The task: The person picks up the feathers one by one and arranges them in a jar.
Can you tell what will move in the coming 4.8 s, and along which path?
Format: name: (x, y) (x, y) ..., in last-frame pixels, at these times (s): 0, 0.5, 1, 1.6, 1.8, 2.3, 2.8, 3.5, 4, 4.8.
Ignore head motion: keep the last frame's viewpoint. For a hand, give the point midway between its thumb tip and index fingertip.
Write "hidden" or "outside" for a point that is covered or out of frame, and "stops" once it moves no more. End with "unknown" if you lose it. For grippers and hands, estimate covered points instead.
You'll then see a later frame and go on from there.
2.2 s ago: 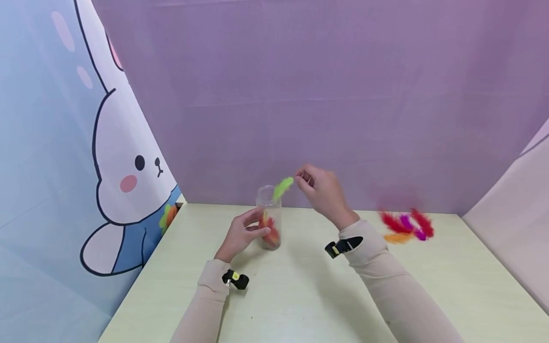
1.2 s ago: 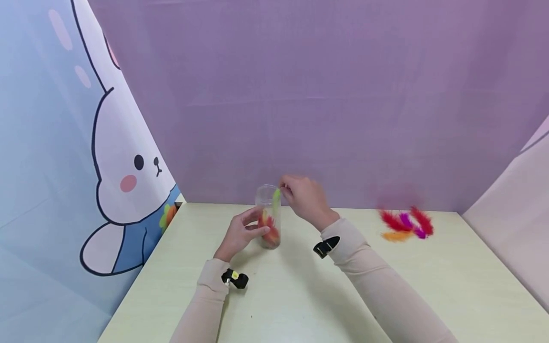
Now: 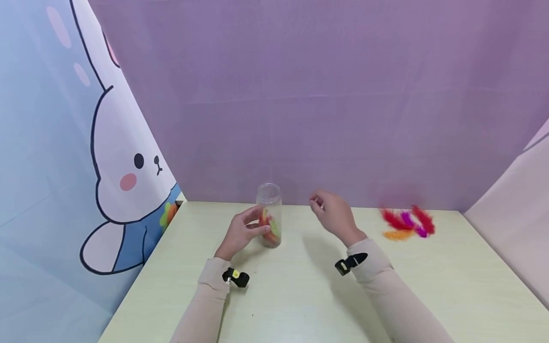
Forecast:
orange feather: (398, 235) (398, 235) hidden hidden hidden hidden hidden (382, 223) (374, 216) (363, 207)
right hand: (308, 202) (351, 218) (378, 223) (383, 230) (382, 233) (381, 235) (383, 228) (387, 212) (385, 207) (375, 199)

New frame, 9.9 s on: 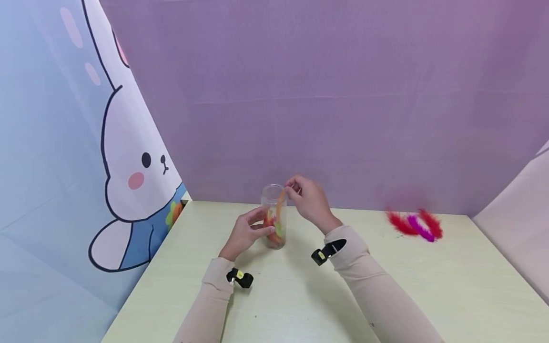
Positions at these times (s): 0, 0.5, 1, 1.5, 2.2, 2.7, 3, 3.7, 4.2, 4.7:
orange feather: (280, 202) (275, 221) stops
red feather: (401, 224) (401, 224) (401, 224) (401, 224) (401, 224) (401, 224) (403, 223) (400, 223) (399, 224) (389, 223)
right hand: (284, 189) (288, 190) (317, 205) (366, 223) (408, 241) (410, 240) (410, 237) (414, 233) (414, 233) (404, 229)

